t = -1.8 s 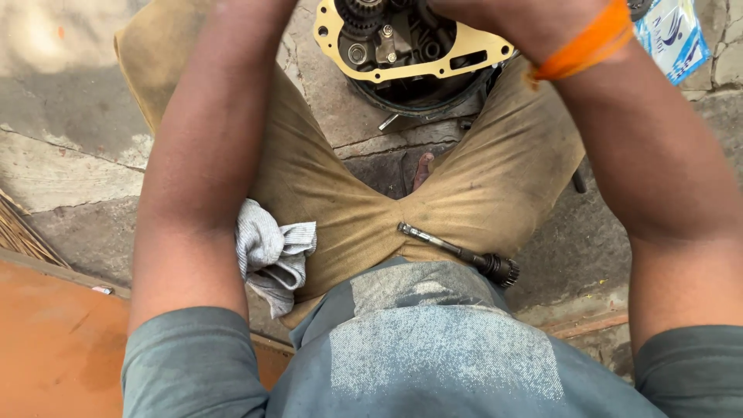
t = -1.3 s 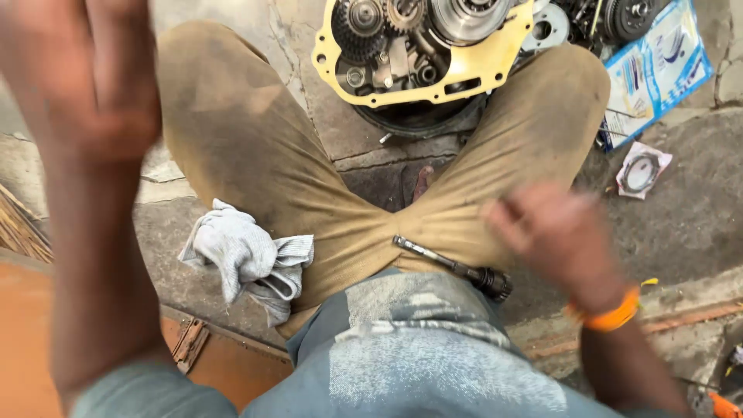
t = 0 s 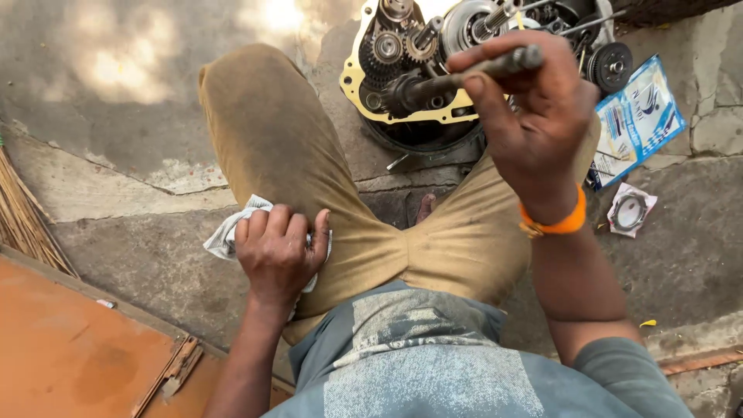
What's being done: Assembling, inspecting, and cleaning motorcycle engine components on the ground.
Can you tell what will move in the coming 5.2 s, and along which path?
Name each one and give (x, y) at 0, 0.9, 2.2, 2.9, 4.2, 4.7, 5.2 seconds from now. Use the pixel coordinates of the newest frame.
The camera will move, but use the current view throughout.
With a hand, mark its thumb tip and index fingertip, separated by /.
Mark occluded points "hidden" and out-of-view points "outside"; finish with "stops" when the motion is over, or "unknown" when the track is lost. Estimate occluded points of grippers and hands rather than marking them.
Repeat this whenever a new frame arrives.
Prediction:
steel shaft with gear: (450, 84) (421, 66) (400, 91) (398, 83) (385, 74) (409, 85) (409, 87)
left hand: (326, 210)/(301, 232) (357, 122)/(344, 128) (404, 110)/(392, 70) (388, 91)/(384, 68) (400, 67)/(399, 73) (385, 61)/(376, 98) (382, 42)/(387, 88)
right hand: (473, 71)/(493, 47) (416, 73)/(419, 53) (414, 111)/(418, 73) (542, 158)/(548, 160) (518, 148)/(524, 143) (514, 149)/(520, 143) (512, 148)/(517, 144)

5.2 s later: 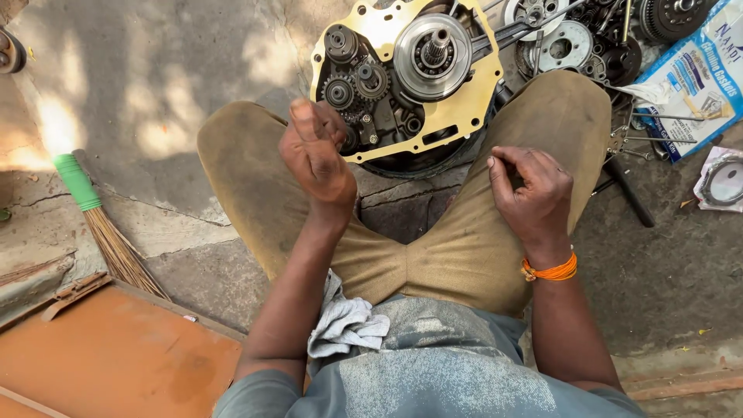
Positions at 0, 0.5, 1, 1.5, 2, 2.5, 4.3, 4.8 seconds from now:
steel shaft with gear: (348, 138) (351, 139) (354, 139) (336, 140) (316, 141) stops
light grey cloth rag: (345, 322) (345, 322) (345, 322) (345, 322) (345, 322) (345, 322) (307, 326) (331, 278)
left hand: (300, 113)/(330, 142) (314, 132)/(336, 161) (317, 139)/(336, 165) (329, 113)/(329, 155) (267, 144)/(305, 136) (314, 124)/(291, 103) (236, 207)/(224, 201) unknown
right hand: (494, 157)/(498, 152) (490, 158)/(495, 152) (490, 159)/(494, 154) (487, 159)/(491, 154) (564, 137)/(630, 106) (556, 81)/(579, 47) (328, 337)/(309, 320) (380, 259)/(349, 242)

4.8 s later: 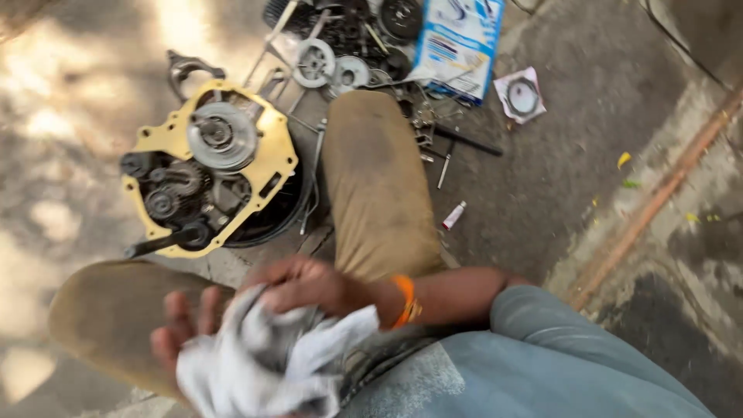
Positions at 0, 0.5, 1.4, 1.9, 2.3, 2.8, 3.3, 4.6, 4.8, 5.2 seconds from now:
light grey cloth rag: (273, 354) (181, 316) (421, 215) (410, 171) (454, 203) (459, 293) (449, 274) (416, 158) (401, 171) (414, 243)
crankcase half with two long studs: (416, 116) (416, 116) (416, 116) (412, 113) (470, 107) (485, 150) (351, 208) (316, 218) (318, 216) (341, 222)
right hand: (278, 306)/(254, 312) (281, 347)/(257, 316) (400, 175)/(390, 182) (410, 151)/(400, 157) (471, 164)/(471, 163) (464, 250)/(495, 244) (480, 226)/(466, 225) (395, 211)/(386, 195) (397, 233)/(384, 206) (419, 229)/(419, 202)

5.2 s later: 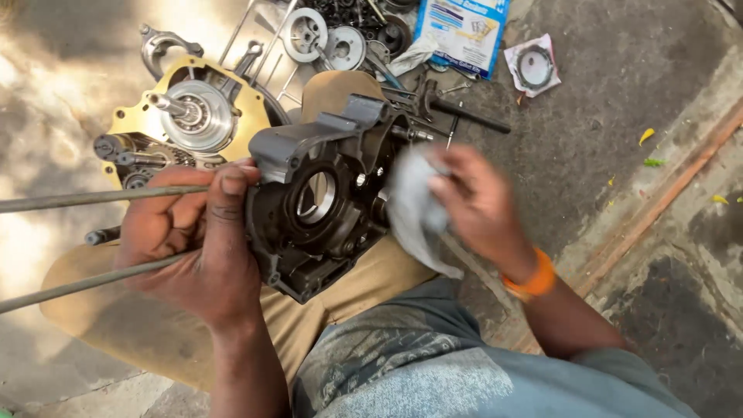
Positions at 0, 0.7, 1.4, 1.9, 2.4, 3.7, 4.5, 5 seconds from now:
light grey cloth rag: (416, 209) (416, 156) (425, 137) (395, 175) (393, 174) (405, 218) (430, 178) (419, 187)
crankcase half with two long studs: (325, 197) (337, 207) (338, 198) (301, 207) (297, 201) (311, 251) (304, 245) (313, 210)
left hand: (228, 167)/(219, 172) (256, 181)/(241, 179) (238, 182)/(231, 181) (182, 178)/(171, 182) (175, 176)/(169, 184) (267, 230)/(243, 240) (245, 220)/(233, 220) (212, 188)/(213, 208)
right hand: (418, 197)/(419, 167) (394, 201)/(403, 159) (404, 188)/(401, 154) (391, 224)/(359, 196) (388, 217)/(367, 201) (397, 169)/(384, 182) (410, 159)/(402, 131) (421, 161)/(413, 144)

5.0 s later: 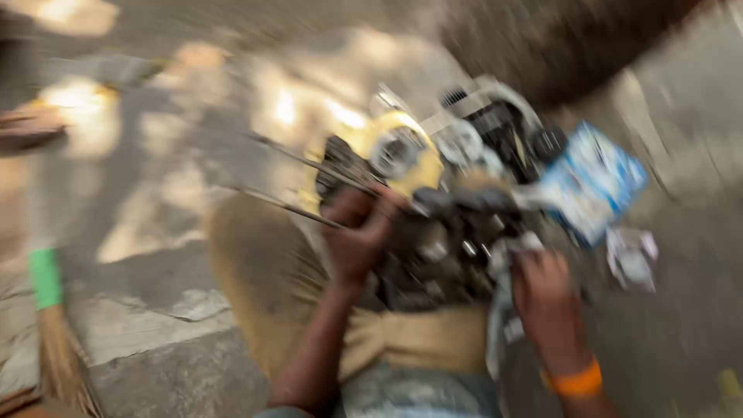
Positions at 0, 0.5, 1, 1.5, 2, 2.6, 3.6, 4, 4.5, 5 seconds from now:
light grey cloth rag: (506, 290) (510, 263) (500, 275) (475, 294) (481, 279) (485, 318) (504, 296) (468, 294) (482, 279) (497, 296)
crankcase half with two long studs: (447, 250) (442, 238) (446, 239) (452, 235) (458, 236) (465, 240) (468, 238) (481, 227) (488, 237) (461, 261)
left hand: (395, 195)/(384, 207) (381, 181)/(377, 181) (389, 183)/(386, 181) (392, 184)/(388, 182) (409, 198)/(406, 195) (443, 219)/(435, 212) (455, 219)/(447, 215) (458, 223)/(449, 219) (439, 223)/(430, 215) (421, 217)/(416, 213)
right hand: (518, 272)/(521, 256) (474, 301)/(473, 268) (488, 293)/(494, 281) (435, 319)/(426, 310) (442, 298)/(437, 270) (496, 302)/(501, 274) (541, 279)/(538, 265) (476, 253)/(495, 251) (465, 269)/(488, 248) (529, 302)/(514, 278)

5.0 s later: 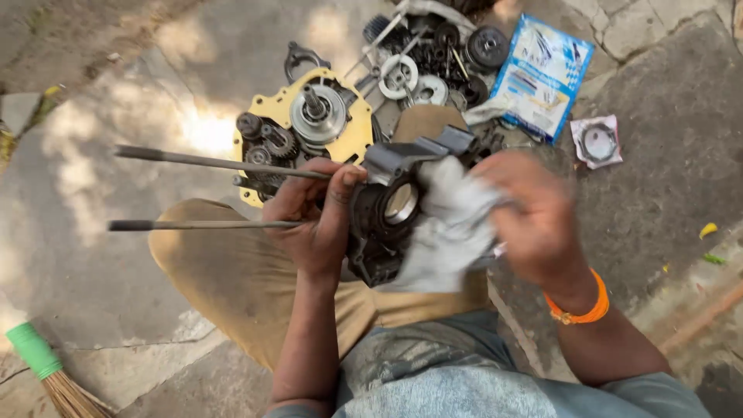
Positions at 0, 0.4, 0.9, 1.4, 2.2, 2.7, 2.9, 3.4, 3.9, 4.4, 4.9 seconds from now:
light grey cloth rag: (450, 226) (399, 207) (475, 169) (455, 214) (473, 143) (505, 227) (536, 205) (487, 216) (472, 227) (436, 253) (529, 256)
crankcase half with two long studs: (404, 203) (375, 248) (398, 258) (394, 223) (398, 199) (417, 185) (419, 186) (411, 183) (402, 177) (411, 175) (406, 190)
left hand: (349, 169)/(344, 167) (372, 190)/(373, 186) (391, 216)/(384, 215) (326, 179)/(335, 180) (311, 149)/(313, 150) (329, 156)/(325, 157) (324, 149)/(320, 151) (307, 134)/(307, 139) (295, 130)/(301, 129) (316, 148)/(321, 150) (306, 157)/(310, 156)
right hand: (483, 223)/(462, 204) (398, 210)/(387, 181) (453, 181)/(426, 152) (477, 179)/(470, 160) (448, 182)/(440, 159) (511, 246)/(502, 249) (559, 217)/(555, 200) (495, 253)/(492, 240) (458, 258)/(454, 227) (373, 280)/(366, 262) (555, 252)/(556, 220)

